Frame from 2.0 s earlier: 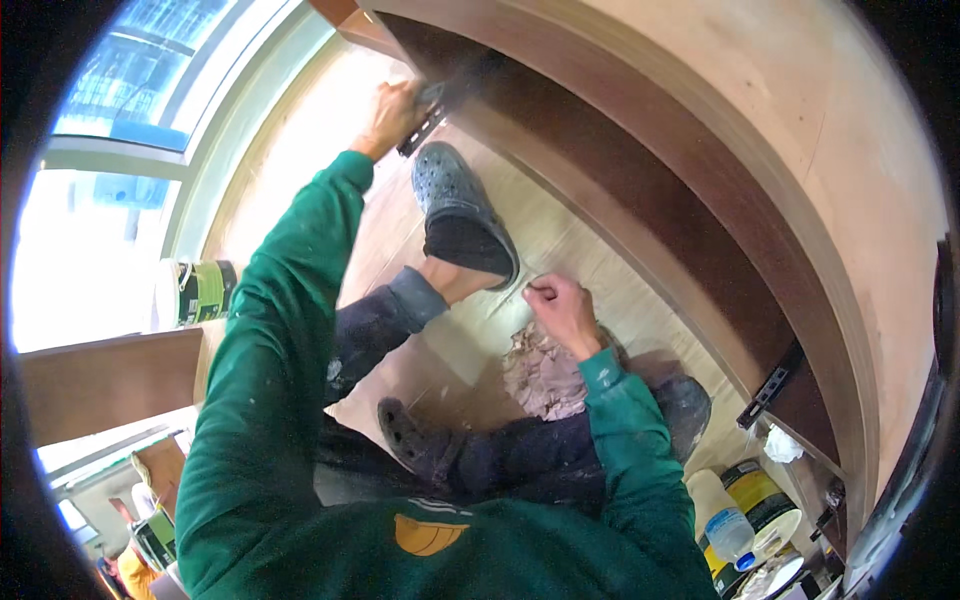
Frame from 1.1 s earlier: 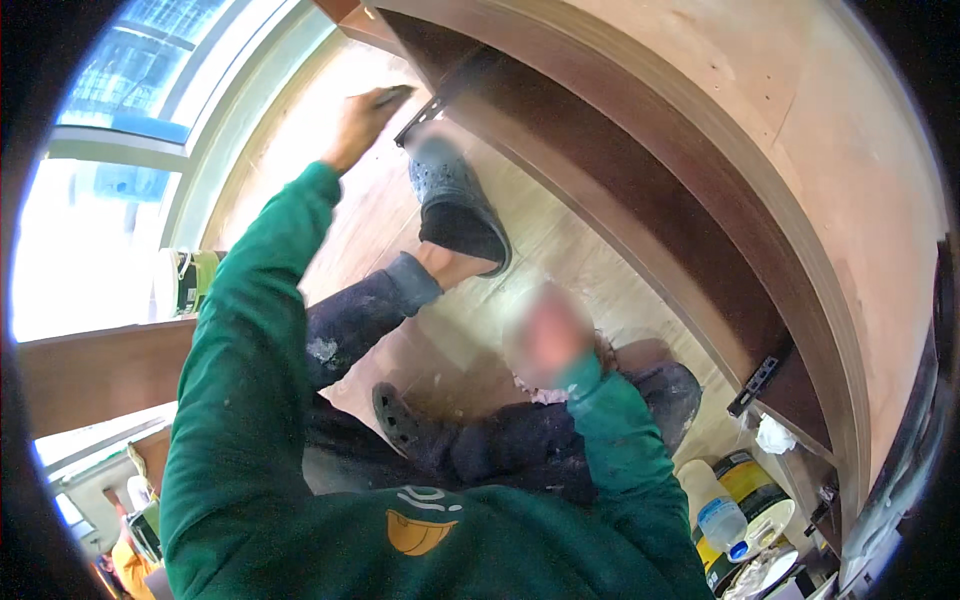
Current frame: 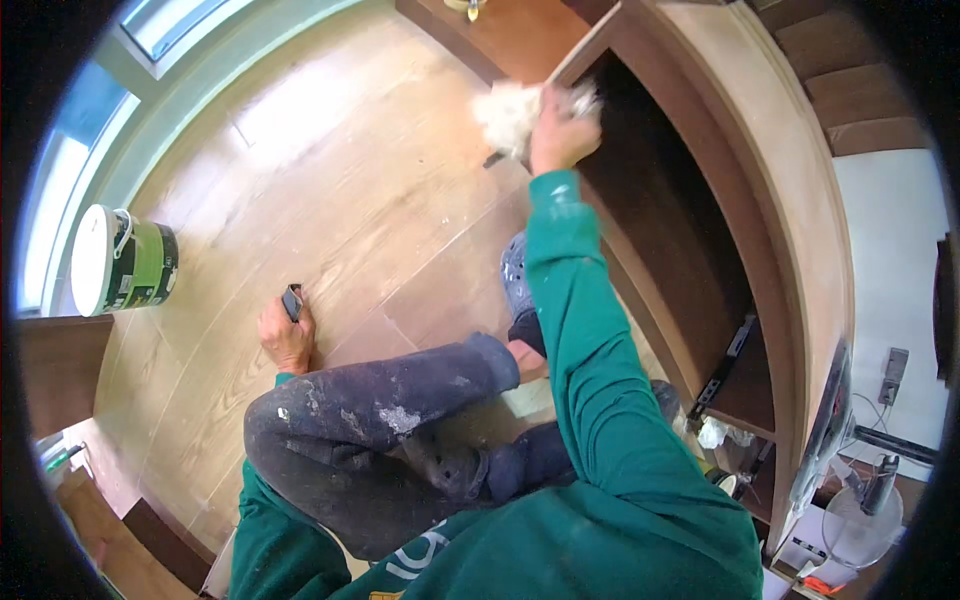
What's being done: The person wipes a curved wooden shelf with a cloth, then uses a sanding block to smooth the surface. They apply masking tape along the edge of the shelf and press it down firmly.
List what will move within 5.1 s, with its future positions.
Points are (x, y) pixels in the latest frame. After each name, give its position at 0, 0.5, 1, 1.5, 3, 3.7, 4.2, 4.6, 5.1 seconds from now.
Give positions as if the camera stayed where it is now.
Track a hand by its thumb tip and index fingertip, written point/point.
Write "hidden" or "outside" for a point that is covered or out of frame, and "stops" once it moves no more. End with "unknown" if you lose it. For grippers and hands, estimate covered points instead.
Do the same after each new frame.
folded grey sandpaper: (293, 301) (291, 304) (293, 301) (292, 301) (681, 207) (623, 102) (621, 145) (231, 274) (262, 575)
crumpled off-white cloth: (518, 117) (520, 164) (533, 109) (549, 56) (723, 418) (694, 249) (737, 352) (741, 389) (537, 32)
left hand: (301, 295)/(289, 304) (298, 300)/(286, 307) (299, 290)/(289, 300) (300, 296)/(288, 303) (711, 185)/(711, 181) (659, 79)/(646, 75) (653, 115)/(648, 100) (208, 204)/(252, 184) (218, 563)/(219, 534)
right hand: (550, 89)/(566, 100) (563, 157)/(576, 153) (555, 83)/(578, 82) (599, 44)/(590, 38) (736, 427)/(740, 410) (741, 276)/(738, 273) (763, 366)/(758, 361) (770, 398)/(768, 391) (628, 45)/(621, 60)

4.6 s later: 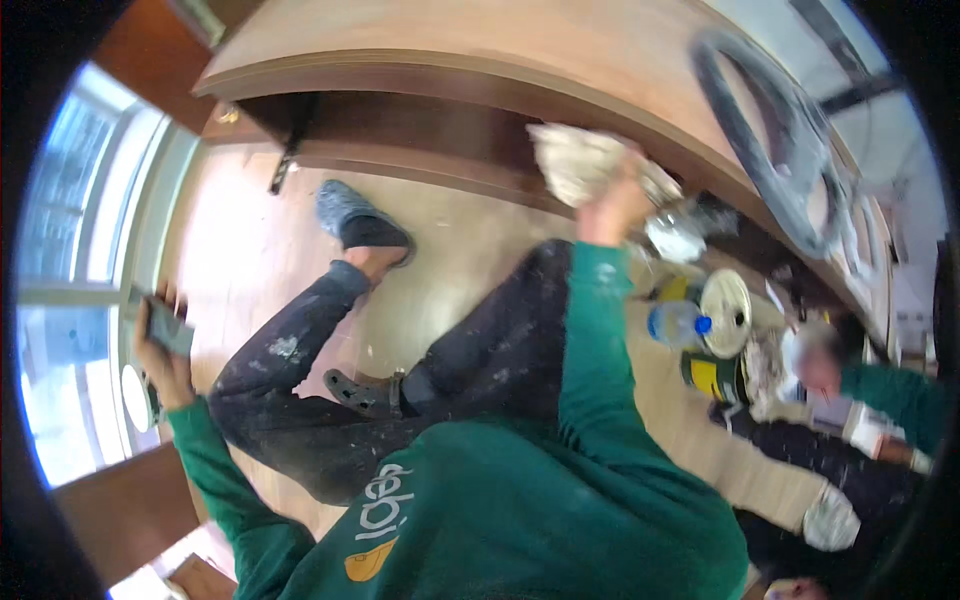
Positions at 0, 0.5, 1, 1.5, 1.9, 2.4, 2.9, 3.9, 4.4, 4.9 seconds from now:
folded grey sandpaper: (165, 325) (212, 483) (317, 206) (411, 135) (375, 175) (346, 253) (228, 317) (252, 327) (201, 366) (249, 387)
crumpled off-white cloth: (588, 165) (243, 107) (601, 240) (451, 285) (451, 285) (451, 285) (507, 199) (503, 43) (536, 223) (287, 190)
left hand: (142, 303)/(155, 287) (182, 469)/(185, 455) (310, 188)/(322, 172) (420, 106)/(432, 97) (387, 154)/(392, 140) (355, 236)/(363, 230) (224, 296)/(227, 290) (232, 314)/(235, 309) (192, 346)/(190, 335) (247, 383)/(238, 380)
right hand: (631, 147)/(634, 145) (259, 73)/(274, 76) (630, 225)/(639, 212) (648, 194)/(643, 174) (592, 190)/(590, 162) (459, 220)/(477, 180) (517, 201)/(533, 191) (460, 107)/(456, 96) (533, 203)/(543, 211) (307, 206)/(304, 201)

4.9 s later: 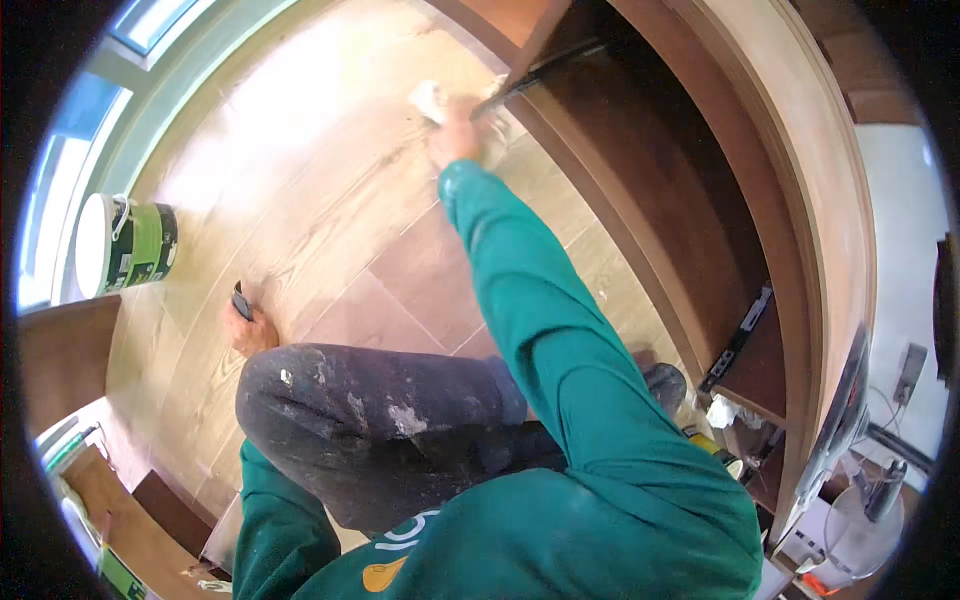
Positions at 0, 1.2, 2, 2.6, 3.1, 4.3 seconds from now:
folded grey sandpaper: (242, 301) (174, 176) (688, 405) stops
crumpled off-white cloth: (447, 111) (672, 395) (656, 528) stops
plastic water bottle with blue cap: (698, 471) (698, 471) (698, 471) (698, 468) (697, 466) (721, 456)
left hand: (245, 302)/(235, 293) (217, 190)/(216, 165) outside (707, 549)/(722, 530) (703, 469)/(713, 450) (652, 323)/(667, 293)
right hand: (444, 140)/(442, 130) (645, 406)/(663, 388) (600, 536)/(603, 537) (601, 552)/(605, 557) stops

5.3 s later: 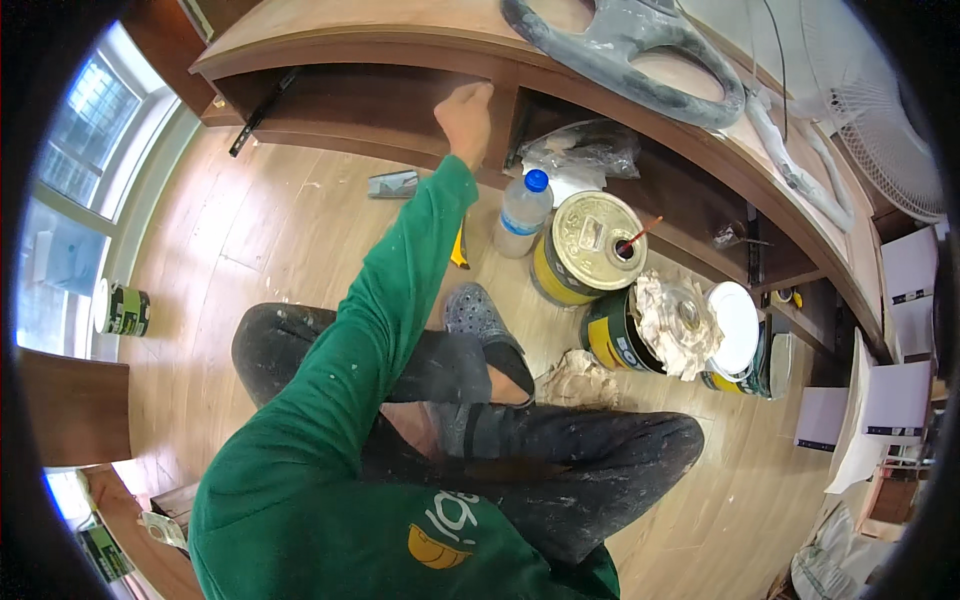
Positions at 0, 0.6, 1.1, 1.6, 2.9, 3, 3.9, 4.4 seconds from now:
paintbrush with blue and yellow handle: (795, 298) (795, 298) (795, 298) (795, 298) (791, 299) (792, 300) (839, 375) outside
roll of masking tape: (783, 294) (783, 294) (783, 294) (783, 294) (798, 292) (802, 291) (848, 413) (719, 571)
left hand: (487, 86)/(487, 85) (485, 99)/(489, 92) (457, 122)/(449, 104) (375, 121)/(377, 109) (388, 121)/(387, 112) (386, 120)/(385, 112) (462, 123)/(470, 114) (612, 474)/(644, 451)
right hand: (627, 487)/(635, 498) (627, 494)/(629, 501) (782, 393)/(782, 389) (792, 303)/(790, 300) (776, 293)/(778, 300) (779, 290)/(779, 297) (835, 410)/(832, 408) (662, 472)/(667, 448)

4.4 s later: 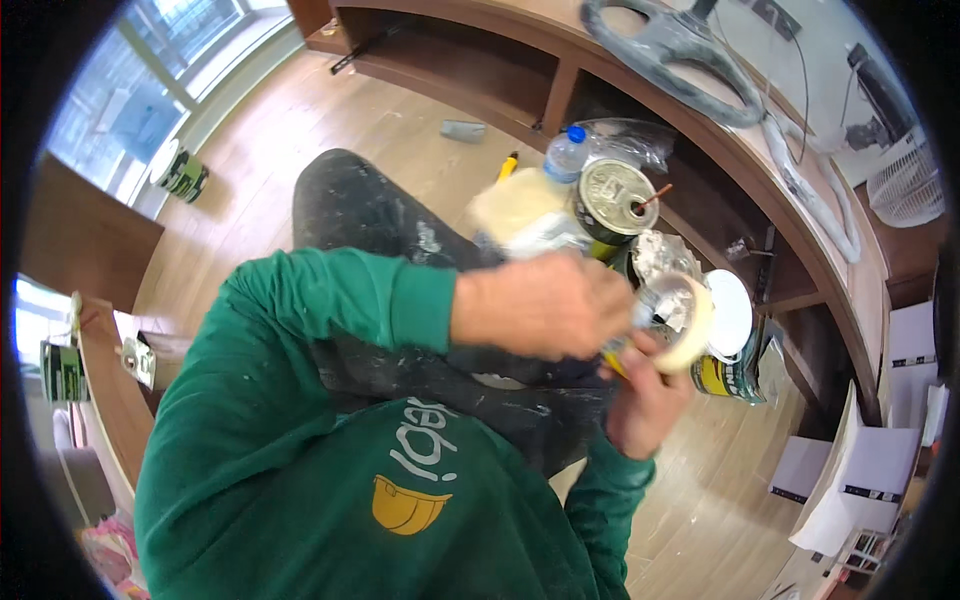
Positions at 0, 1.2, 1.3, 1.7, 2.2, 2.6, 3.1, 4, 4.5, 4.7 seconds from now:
folded grey sandpaper: (463, 130) (463, 130) (463, 130) (463, 130) (463, 130) hidden hidden (488, 133) (527, 113) (538, 103)
paintbrush with blue and yellow handle: (562, 247) (518, 65) (529, 51) (507, 26) (389, 91) (418, 67) stops
roll of masking tape: (674, 321) (598, 447) (598, 444) (597, 457) (479, 213) (498, 162) (503, 159) (476, 197) stops
left hand: (585, 330)/(617, 308) (507, 84)/(505, 84) (523, 66)/(523, 67) (506, 91)/(506, 87) (389, 137)/(397, 133) (564, 113)/(559, 113) (568, 83)/(572, 85) (481, 131)/(496, 134) (540, 102)/(547, 110) (552, 82)/(557, 91)
right hand: (632, 350)/(640, 333) (577, 441)/(596, 455) (576, 440)/(596, 452) (578, 451)/(590, 463) (483, 223)/(495, 226) (522, 159)/(526, 168) (525, 163)/(515, 167) (473, 206)/(486, 207) (522, 136)/(512, 143) (508, 172)/(502, 178)

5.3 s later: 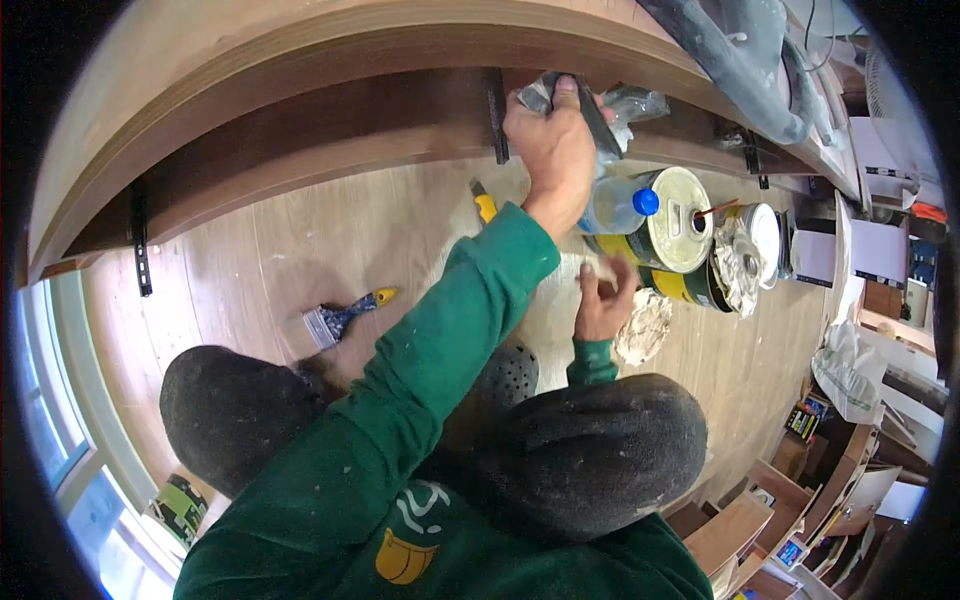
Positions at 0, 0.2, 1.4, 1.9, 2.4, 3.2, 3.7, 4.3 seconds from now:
folded grey sandpaper: (578, 112) (556, 117) (399, 183) (388, 210) (411, 215) (536, 172) (531, 137) (469, 168)
plastic water bottle with blue cap: (618, 206) (608, 202) (630, 281) stops
left hand: (568, 80)/(577, 83) (549, 85)/(556, 90) (390, 157)/(388, 158) (383, 177)/(388, 181) (410, 175)/(413, 181) (453, 178)/(455, 178) (457, 187)/(444, 148) (277, 229)/(280, 168)
right hand: (585, 267)/(620, 253) (575, 233)/(641, 217) (573, 343)/(574, 333) (544, 96)/(556, 101) (519, 117)/(554, 119) (528, 171)/(529, 174) (524, 136)/(538, 146) (465, 148)/(464, 151)

